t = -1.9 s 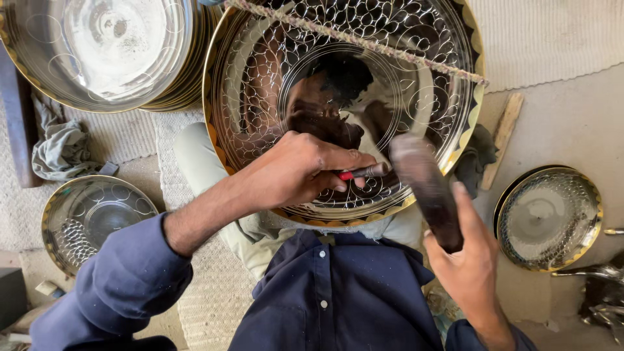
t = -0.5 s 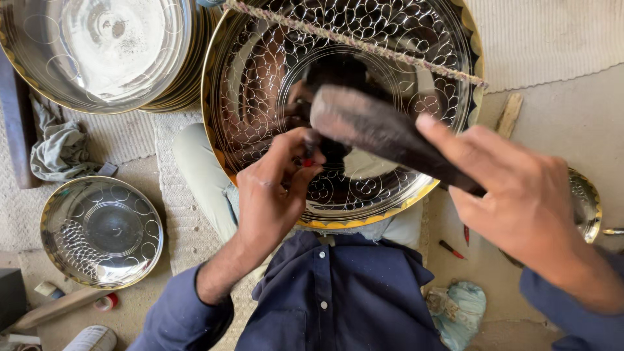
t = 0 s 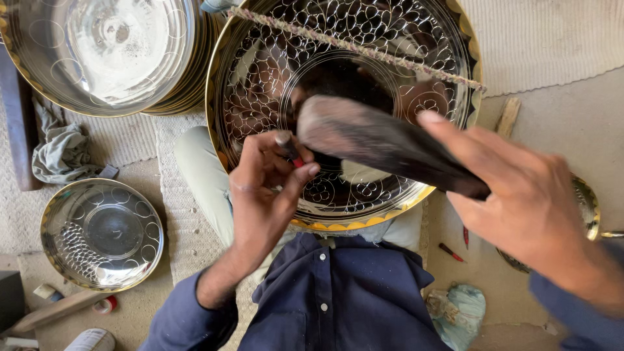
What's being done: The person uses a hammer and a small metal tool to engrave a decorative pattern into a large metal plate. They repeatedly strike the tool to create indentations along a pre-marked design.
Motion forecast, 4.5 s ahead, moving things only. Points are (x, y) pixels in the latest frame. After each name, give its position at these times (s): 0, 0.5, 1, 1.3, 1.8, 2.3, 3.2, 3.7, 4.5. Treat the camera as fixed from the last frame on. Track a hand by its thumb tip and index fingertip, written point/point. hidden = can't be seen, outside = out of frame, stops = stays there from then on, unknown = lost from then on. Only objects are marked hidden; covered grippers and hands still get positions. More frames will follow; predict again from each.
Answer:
dark wooden mallet: (390, 144) (458, 227) (452, 271) (403, 227) (446, 173) (433, 160) (413, 237) (454, 248) (463, 115)
small metal chisel with red band: (292, 154) (364, 196) (364, 217) (360, 208) (321, 154) (344, 162) (367, 207) (365, 209) (314, 160)
left hand: (313, 165)/(294, 142) (346, 200)/(387, 190) (345, 216)/(389, 219) (347, 211)/(386, 209) (325, 173)/(321, 134) (332, 181)/(351, 144) (348, 213)/(388, 215) (344, 212)/(387, 205) (323, 177)/(311, 144)
right hand: (458, 181)/(433, 123) (399, 249)/(420, 239) (404, 257)/(429, 254) (403, 253)/(429, 242) (448, 208)/(499, 182) (446, 218)/(449, 160) (404, 256)/(437, 243) (414, 255)/(461, 243) (460, 194)/(478, 130)

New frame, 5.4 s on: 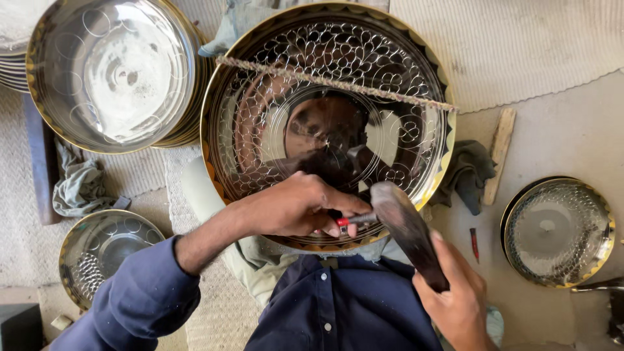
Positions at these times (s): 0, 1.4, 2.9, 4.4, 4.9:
dark wooden mallet: (409, 234) (489, 197) (457, 209) (429, 232) (409, 168)
small metal chisel with red band: (355, 219) (347, 199) (361, 209) (362, 212) (330, 184)
left hand: (333, 225)/(374, 210) (335, 215)/(355, 181) (344, 223)/(374, 203) (347, 222)/(378, 204) (326, 203)/(333, 170)
right hand: (419, 269)/(447, 233) (447, 242)/(489, 196) (443, 256)/(460, 210) (435, 262)/(464, 226) (453, 215)/(425, 164)

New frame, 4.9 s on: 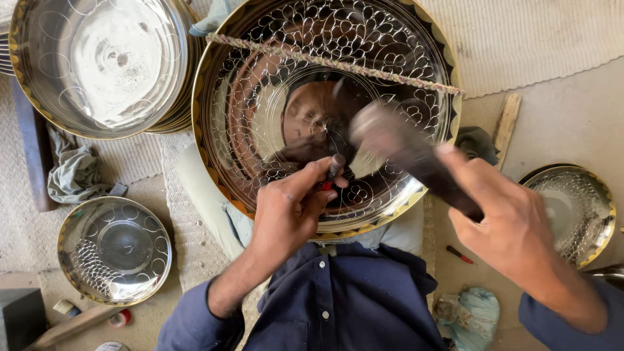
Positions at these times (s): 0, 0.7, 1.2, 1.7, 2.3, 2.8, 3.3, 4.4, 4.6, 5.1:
dark wooden mallet: (414, 159) (411, 110) (416, 171) (456, 218) (478, 234) (415, 162) (387, 123) (529, 248) (526, 262) (421, 238)
small metal chisel with red band: (331, 175) (310, 178) (346, 179) (376, 207) (376, 210) (340, 172) (313, 171) (370, 192) (369, 196) (371, 224)
left hand: (327, 194)/(336, 160) (326, 189)/(308, 167) (342, 196)/(350, 168) (358, 213)/(393, 202) (353, 214)/(392, 204) (332, 185)/(344, 152) (326, 185)/(311, 165) (356, 201)/(393, 177) (356, 205)/(393, 187) (351, 220)/(395, 223)
right hand: (459, 207)/(432, 155) (466, 164)/(439, 110) (462, 206)/(450, 142) (448, 248)/(484, 213) (444, 249)/(478, 227) (458, 193)/(456, 134) (469, 162)/(407, 113) (452, 253)/(544, 249) (442, 248)/(482, 253) (420, 251)/(458, 249)

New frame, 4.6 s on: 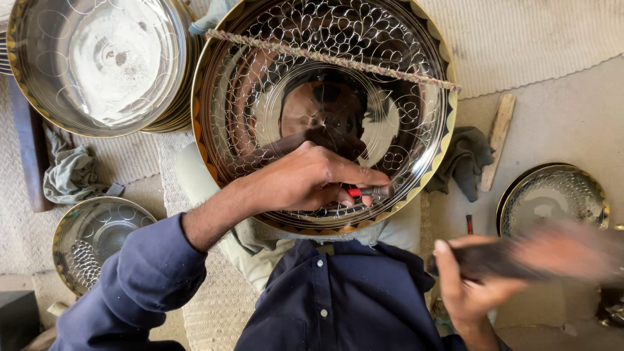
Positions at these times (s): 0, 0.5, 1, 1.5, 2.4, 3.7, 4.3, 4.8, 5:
dark wooden mallet: (522, 258) (418, 236) (488, 273) (430, 201) (495, 189) (407, 163) (422, 170) (448, 196) (462, 213)
small metal chisel with red band: (367, 192) (368, 220) (373, 215) (367, 187) (358, 177) (335, 162) (349, 168) (361, 184) (325, 156)
left hand: (353, 201)/(390, 183) (348, 217)/(392, 219) (354, 214)/(396, 216) (346, 191)/(383, 175) (343, 191)/(370, 164) (326, 174)/(341, 142) (338, 180)/(359, 149) (336, 191)/(371, 171) (329, 170)/(334, 152)
right hand: (439, 245)/(478, 249) (417, 249)/(454, 245) (429, 253)/(466, 258) (442, 232)/(477, 207) (461, 219)/(502, 196) (451, 196)/(448, 144) (446, 201)/(450, 157) (441, 226)/(457, 193) (427, 230)/(455, 209)

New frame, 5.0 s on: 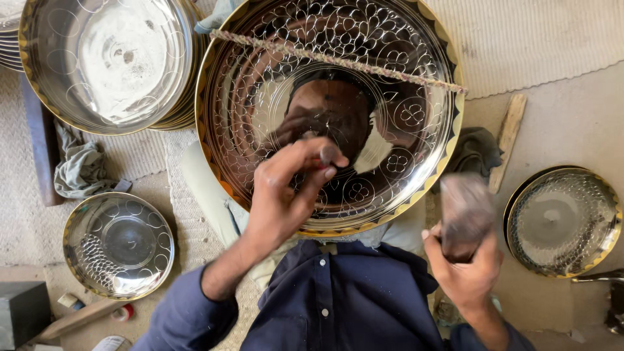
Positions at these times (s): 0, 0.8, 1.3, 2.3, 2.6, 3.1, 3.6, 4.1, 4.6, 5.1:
dark wooden mallet: (465, 216) (435, 152) (398, 134) (448, 217) (452, 237) (517, 269) (434, 209) (417, 153) (385, 132) (438, 149)
small metal chisel with red band: (328, 158) (309, 173) (326, 174) (379, 202) (379, 220) (380, 221) (371, 196) (308, 166) (318, 166) (354, 170)
left hand: (331, 172)/(336, 154) (326, 186)/(301, 157) (335, 188)/(323, 156) (357, 211)/(398, 191) (353, 217)/(399, 212) (357, 220)/(403, 217) (355, 206)/(389, 182) (328, 177)/(303, 153) (333, 177)/(316, 158) (345, 184)/(357, 153)
right hand: (429, 233)/(457, 212) (443, 196)/(487, 134) (457, 184)/(425, 115) (449, 248)/(477, 205) (439, 255)/(466, 230) (445, 257)/(471, 249) (452, 239)/(483, 201) (461, 184)/(454, 140) (460, 168)/(410, 107) (477, 193)/(477, 124)

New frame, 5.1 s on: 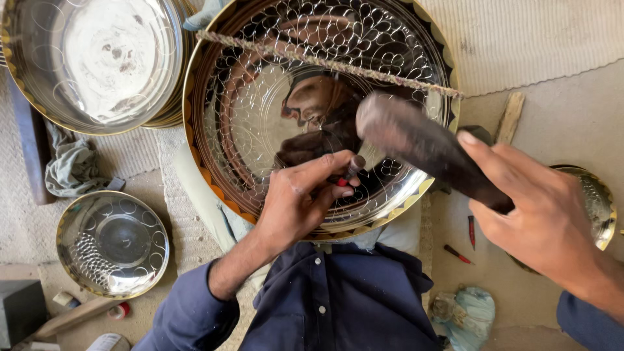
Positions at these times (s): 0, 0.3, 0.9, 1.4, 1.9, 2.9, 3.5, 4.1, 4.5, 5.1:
dark wooden mallet: (432, 151) (440, 171) (445, 215) (464, 217) (414, 160) (434, 147) (441, 195) (489, 219) (458, 142) (476, 120)
small metal chisel with red band: (348, 173) (356, 177) (378, 203) (375, 199) (341, 169) (349, 164) (371, 181) (375, 197) (341, 164) (340, 171)
left hand: (340, 187)/(351, 156) (342, 192)/(363, 158) (360, 211)/(399, 197) (351, 203)/(389, 191) (333, 185)/(345, 151) (339, 178)/(354, 146) (351, 194)/(387, 174) (342, 196)/(389, 191) (327, 178)/(349, 150) (330, 182)/(348, 152)
right hand: (471, 195)/(470, 127) (468, 209)/(471, 149) (442, 243)/(477, 209) (444, 237)/(463, 216) (459, 194)/(452, 143) (461, 191)/(454, 132) (438, 232)/(464, 186) (446, 233)/(478, 207) (454, 196)/(469, 141) (453, 184)/(479, 121)

